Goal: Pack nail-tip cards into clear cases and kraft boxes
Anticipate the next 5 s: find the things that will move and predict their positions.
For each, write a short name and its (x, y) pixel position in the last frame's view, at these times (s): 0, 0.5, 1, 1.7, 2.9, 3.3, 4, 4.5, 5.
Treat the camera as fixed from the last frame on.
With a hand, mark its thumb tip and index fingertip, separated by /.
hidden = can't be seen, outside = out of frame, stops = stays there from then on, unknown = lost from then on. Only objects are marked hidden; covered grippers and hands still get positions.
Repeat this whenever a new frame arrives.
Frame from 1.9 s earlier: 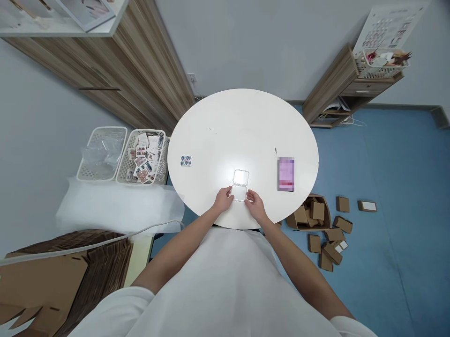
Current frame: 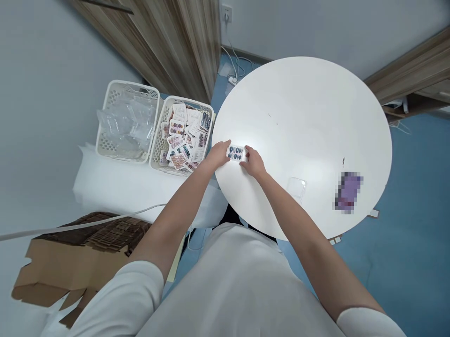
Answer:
clear plastic hinged case: (295, 194) (295, 194) (295, 194) (295, 194) (295, 194) (295, 194) (294, 196) (298, 200) (315, 212)
card of dark nail tips: (236, 153) (235, 152) (239, 157) (291, 195) (293, 204) (291, 201) (292, 203) (297, 207) (315, 221)
left hand: (229, 160)/(231, 146) (228, 159)/(232, 144) (233, 164)/(236, 147) (281, 202)/(287, 183) (283, 209)/(287, 194) (282, 208)/(286, 192) (282, 207)/(285, 199) (291, 209)/(289, 198) (309, 218)/(303, 212)
right hand: (241, 163)/(245, 147) (242, 161)/(244, 148) (244, 168)/(248, 150) (295, 204)/(298, 186) (294, 212)/(298, 197) (292, 211)/(297, 196) (300, 210)/(300, 196) (303, 214)/(303, 200) (324, 231)/(323, 211)

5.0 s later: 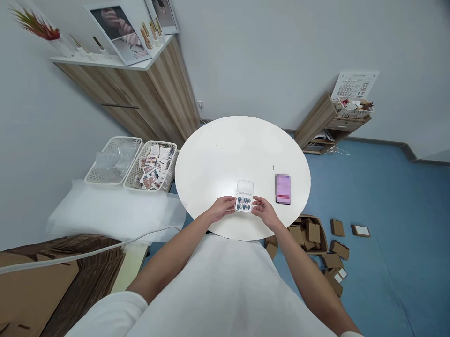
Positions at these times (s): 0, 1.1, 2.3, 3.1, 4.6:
clear plastic hinged case: (244, 198) (254, 200) (256, 201) (256, 200) (190, 170)
card of dark nail tips: (243, 203) (253, 206) (256, 203) (256, 200) (190, 170)
left hand: (238, 201)/(238, 202) (244, 203)/(245, 202) (251, 208)/(248, 205) (252, 210)/(244, 194) (186, 178)/(189, 166)
right hand: (253, 211)/(254, 198) (266, 197)/(262, 193) (263, 207)/(264, 204) (263, 204)/(265, 197) (195, 179)/(198, 166)

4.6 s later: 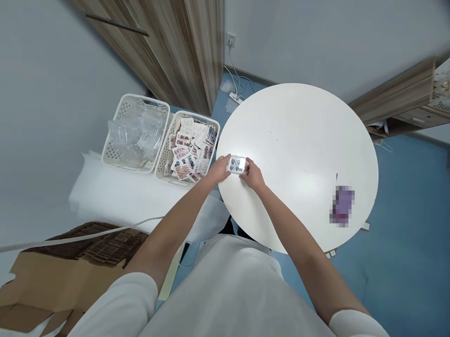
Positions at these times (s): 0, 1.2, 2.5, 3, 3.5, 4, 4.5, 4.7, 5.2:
white foam wrapping sheet: (144, 198) (144, 198) (144, 198) (144, 198) (155, 205) (148, 208) (159, 217) (163, 213) (226, 216)
left hand: (230, 173)/(233, 157) (231, 175)/(228, 157) (212, 237)/(206, 225) (194, 242)/(181, 228) (186, 243)/(175, 228) (170, 235)/(170, 229) (111, 240)/(125, 222) (149, 224)/(127, 211) (205, 228)/(198, 199)
right hand: (242, 176)/(245, 158) (241, 175)/(248, 158) (247, 222)/(242, 214) (211, 209)/(205, 201) (193, 206)/(187, 200) (150, 215)/(138, 216) (194, 210)/(188, 208) (193, 216)/(196, 192) (250, 218)/(244, 201)

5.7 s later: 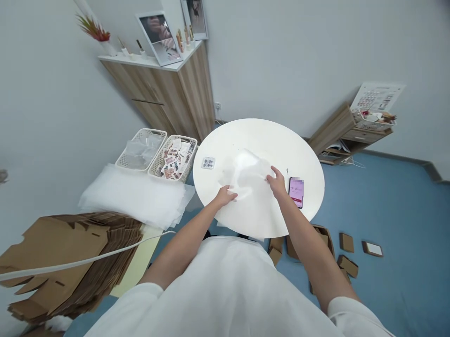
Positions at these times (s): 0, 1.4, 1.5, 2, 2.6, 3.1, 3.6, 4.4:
white foam wrapping sheet: (247, 185) (250, 181) (250, 181) (251, 183) (255, 175) stops
left hand: (239, 194)/(234, 187) (237, 199)/(230, 185) (237, 201)/(233, 184) (238, 213)/(240, 197) (238, 214)/(239, 197) (239, 206)/(239, 189) (237, 211)/(238, 192) (201, 165)/(200, 163)
right hand: (267, 175)/(271, 165) (260, 191)/(264, 180) (255, 199)/(259, 186) (260, 179)/(264, 172) (267, 162)/(271, 158) (253, 208)/(255, 194) (254, 210)/(256, 199) (215, 172)/(218, 163)

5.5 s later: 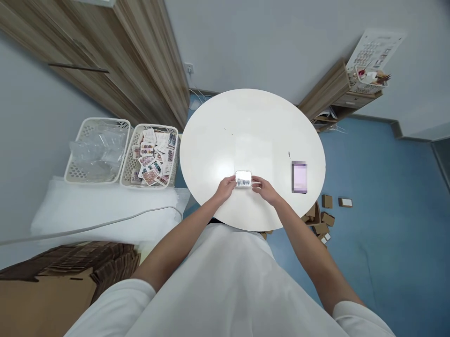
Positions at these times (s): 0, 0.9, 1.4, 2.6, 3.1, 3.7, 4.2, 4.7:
clear plastic hinged case: (243, 179) (255, 192) (254, 192) hidden hidden hidden hidden hidden
card of dark nail tips: (243, 180) (255, 193) (254, 193) hidden hidden hidden hidden hidden
white foam wrapping sheet: (252, 161) (252, 161) (253, 165) (251, 174) stops
left hand: (235, 183)/(238, 177) (248, 201)/(246, 190) (244, 218)/(244, 212) (255, 219)/(258, 212) (249, 212)/(254, 201) (251, 216)/(253, 210) (247, 198)/(246, 193) (249, 211)/(251, 197)
right hand: (253, 190)/(251, 178) (267, 203)/(262, 190) (267, 221)/(265, 216) (270, 197)/(268, 200) (258, 213)/(257, 200) (263, 216)/(260, 209) (263, 198)/(261, 193) (261, 210)/(259, 200)

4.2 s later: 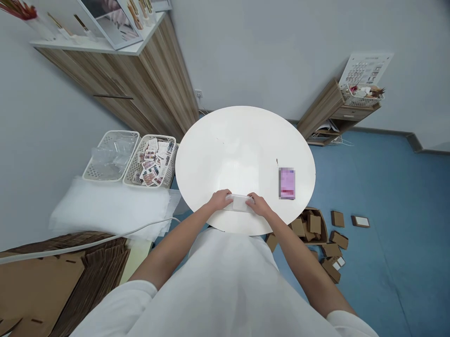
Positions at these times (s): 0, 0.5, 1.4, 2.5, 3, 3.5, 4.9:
white foam wrapping sheet: (240, 181) (239, 181) (241, 185) (240, 184) (237, 185) (236, 184) (237, 189)
left hand: (232, 200)/(232, 196) (233, 213)/(236, 200) (234, 209)/(235, 206) (233, 211)/(239, 201) (231, 208)/(233, 203) (224, 195)/(225, 189) (227, 199)/(226, 196)
right hand: (248, 202)/(247, 197) (246, 213)/(245, 203) (246, 211)/(246, 209) (246, 213)/(246, 201) (244, 207)/(244, 205) (253, 193)/(252, 188) (246, 199)/(248, 201)

